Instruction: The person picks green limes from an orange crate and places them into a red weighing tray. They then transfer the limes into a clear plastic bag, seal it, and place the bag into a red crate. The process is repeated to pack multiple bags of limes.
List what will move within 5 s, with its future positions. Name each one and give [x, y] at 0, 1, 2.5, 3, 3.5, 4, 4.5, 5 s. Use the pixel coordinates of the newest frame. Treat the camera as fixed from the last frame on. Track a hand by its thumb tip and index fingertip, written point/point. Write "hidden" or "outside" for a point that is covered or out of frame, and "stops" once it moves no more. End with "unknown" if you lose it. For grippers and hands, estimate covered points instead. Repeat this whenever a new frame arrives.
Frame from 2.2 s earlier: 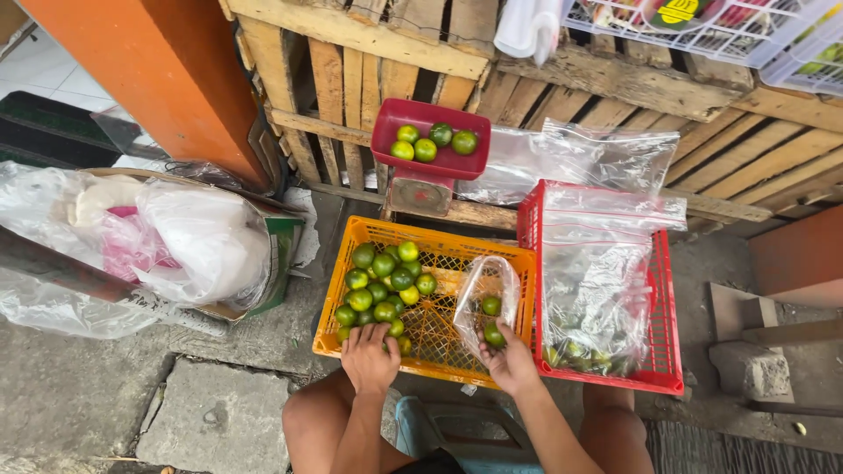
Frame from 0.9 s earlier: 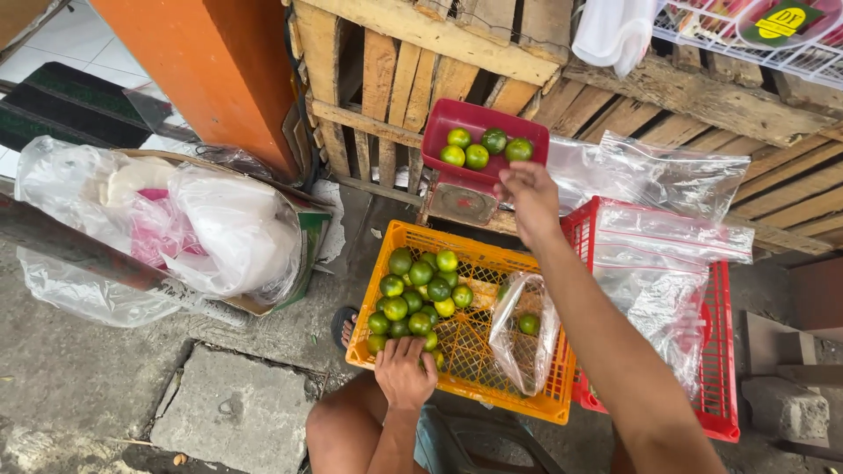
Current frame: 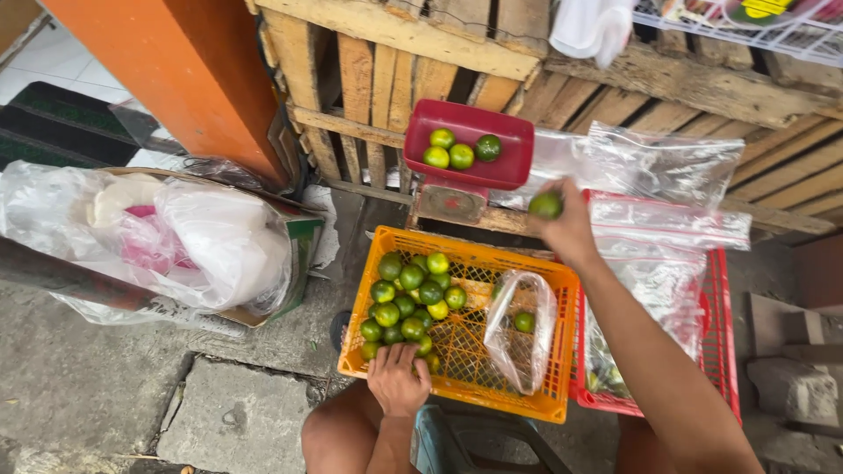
green lime: [545, 205] [520, 345] hidden hidden hidden hidden hidden hidden
dark green lime: [487, 147] [487, 147] [487, 142] [520, 325] [510, 344] [525, 354] stops
yellow-green lime: [461, 155] [461, 155] [461, 155] [461, 155] [461, 155] [461, 155] [458, 151] [519, 234]
right hand: [529, 225]/[540, 195] [492, 370]/[517, 368] [484, 159]/[481, 130] [524, 341]/[508, 313] [528, 361]/[516, 339] [497, 273]/[502, 280] [457, 166]/[450, 141] [504, 243]/[515, 220]

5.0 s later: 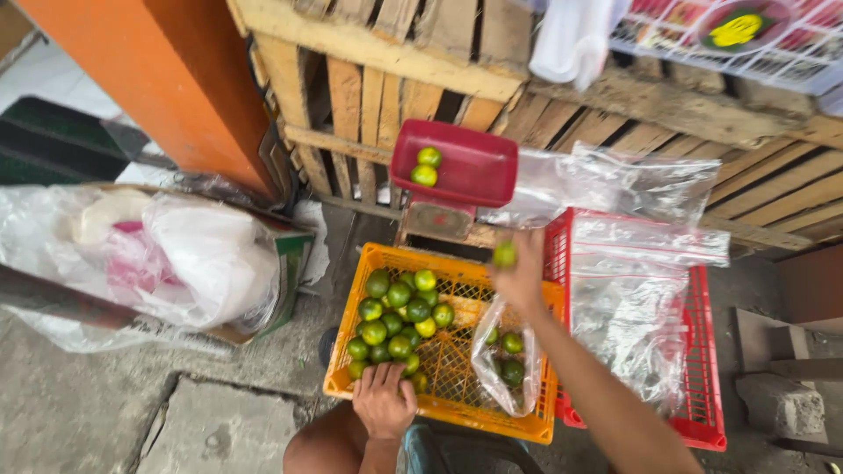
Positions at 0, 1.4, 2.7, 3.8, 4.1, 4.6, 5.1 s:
yellow-green lime: [504, 254] [510, 376] hidden hidden hidden hidden hidden
yellow-green lime: [424, 175] [424, 175] [424, 175] [510, 300] [508, 360] [507, 344] [513, 321]
right hand: [490, 262]/[500, 240] [498, 374]/[504, 365] [449, 205]/[450, 195] [502, 311]/[502, 292] [521, 356]/[503, 353] [518, 353]/[502, 346] [516, 337]/[503, 328]

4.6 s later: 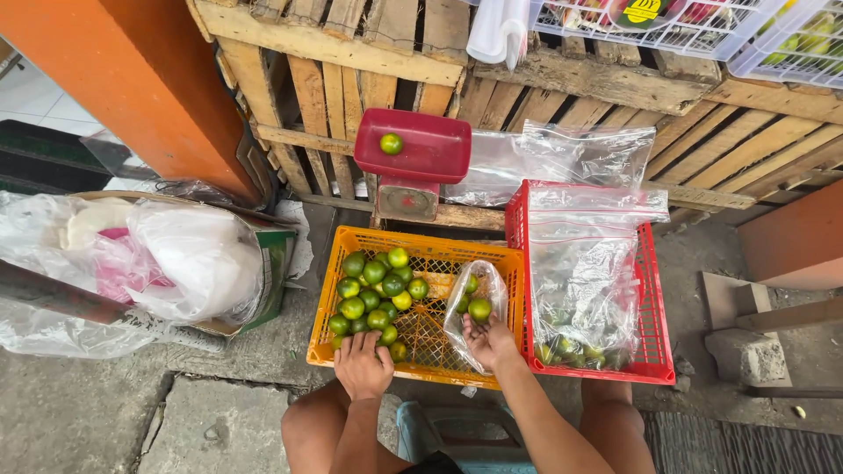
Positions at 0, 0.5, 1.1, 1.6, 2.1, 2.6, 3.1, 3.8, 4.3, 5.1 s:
yellow-green lime: [479, 309] [482, 287] [482, 287] [482, 287] [482, 287] [482, 287] [482, 287] hidden hidden hidden
yellow-green lime: [391, 144] [391, 144] [391, 144] [386, 133] [478, 282] [475, 313] [473, 314] hidden hidden hidden
left hand: [378, 347]/[379, 334] [378, 346]/[380, 333] [381, 344]/[382, 332] [378, 344]/[377, 332] [382, 341]/[383, 330] [379, 344]/[381, 332] [380, 344]/[381, 331] [382, 344]/[381, 332] [384, 340]/[382, 328] [462, 328]/[459, 325]
right hand: [489, 315]/[475, 311] [483, 297]/[471, 291] [398, 148]/[398, 140] [381, 141]/[377, 126] [467, 293]/[470, 277] [479, 335]/[475, 330] [484, 354]/[455, 328] [470, 344]/[461, 334] [475, 365]/[471, 364] [495, 318]/[489, 304]

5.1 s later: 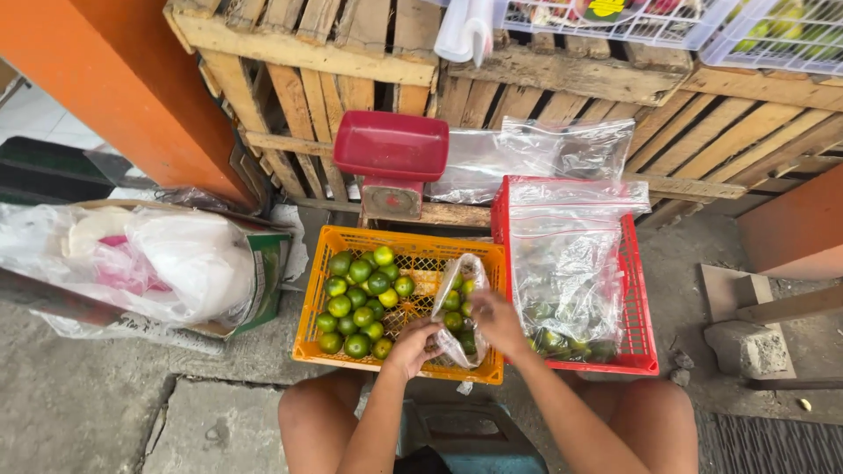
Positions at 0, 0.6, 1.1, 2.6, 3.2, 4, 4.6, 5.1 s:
clear plastic zip bag: [458, 311] [434, 318] [443, 319] [430, 328] [438, 320] [433, 325] [439, 328] [440, 326]
left hand: [443, 324]/[442, 321] [392, 323]/[396, 311] [416, 342]/[406, 324] [369, 325]/[366, 327] [387, 328]/[382, 326] [367, 323]/[369, 330] [365, 329]/[363, 328] [382, 328]/[380, 325]
right hand: [473, 313]/[467, 300] [454, 277]/[460, 276] [471, 281]/[474, 281] [481, 289]/[470, 281] [485, 299]/[474, 277] [478, 292]/[477, 282] [499, 293]/[492, 281] [488, 299]/[489, 287]

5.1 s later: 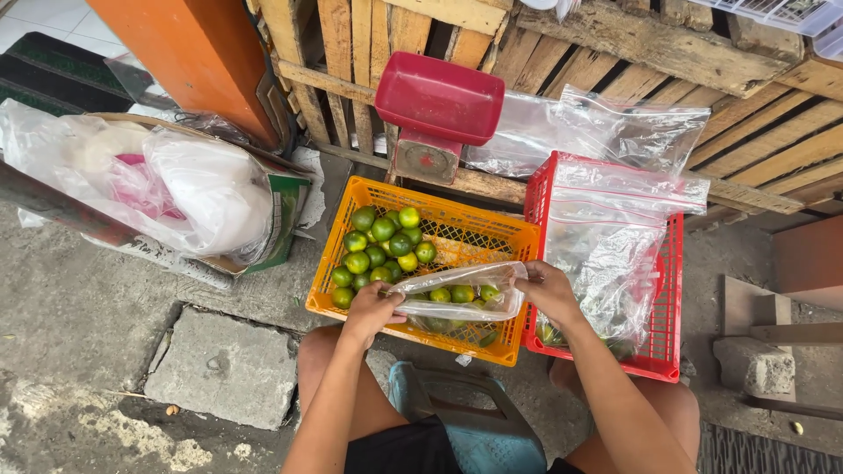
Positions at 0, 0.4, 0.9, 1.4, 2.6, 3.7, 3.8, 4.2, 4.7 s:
left hand: [400, 293]/[397, 289] [401, 288]/[406, 284] [403, 297]/[404, 293] [388, 299]/[390, 296] [407, 297]/[404, 285] [400, 300]/[394, 297] [386, 301]/[381, 298] [391, 296]/[393, 288] [395, 314]/[402, 311]
right hand: [514, 281]/[516, 268] [522, 276]/[513, 265] [519, 293]/[510, 264] [532, 289]/[524, 265] [552, 281]/[550, 266] [541, 288]/[544, 282] [549, 291]/[549, 282] [552, 282]/[546, 272] [540, 292]/[538, 293]

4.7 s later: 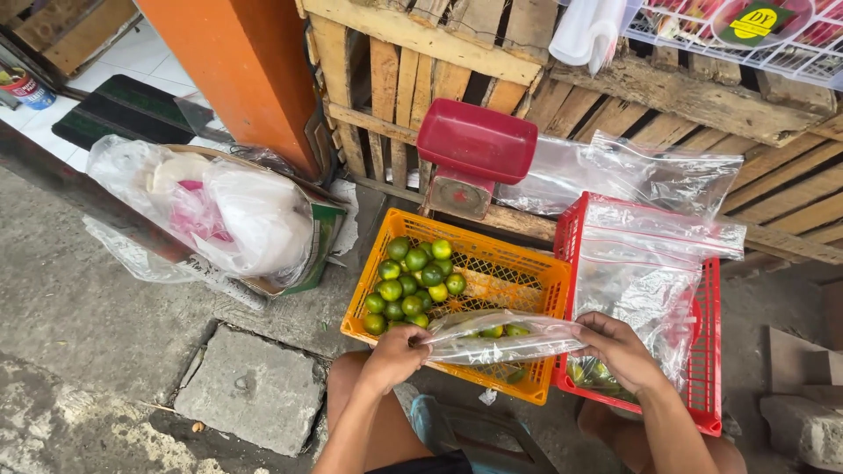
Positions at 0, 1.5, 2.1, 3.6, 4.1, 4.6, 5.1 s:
clear plastic zip bag: [501, 341] [502, 324] [501, 322] [500, 324] [519, 328] [511, 320] [505, 310]
left hand: [429, 344]/[435, 341] [435, 302]/[433, 306] [429, 318]/[433, 297] [412, 283]/[399, 292] [444, 310]/[458, 306] [417, 285]/[426, 280] [413, 278]/[421, 275]
right hand: [575, 331]/[573, 332] [605, 304]/[596, 290] [608, 320]/[609, 331] [585, 313]/[585, 292] [602, 321]/[599, 298] [617, 293]/[617, 287] [611, 296]/[609, 287]

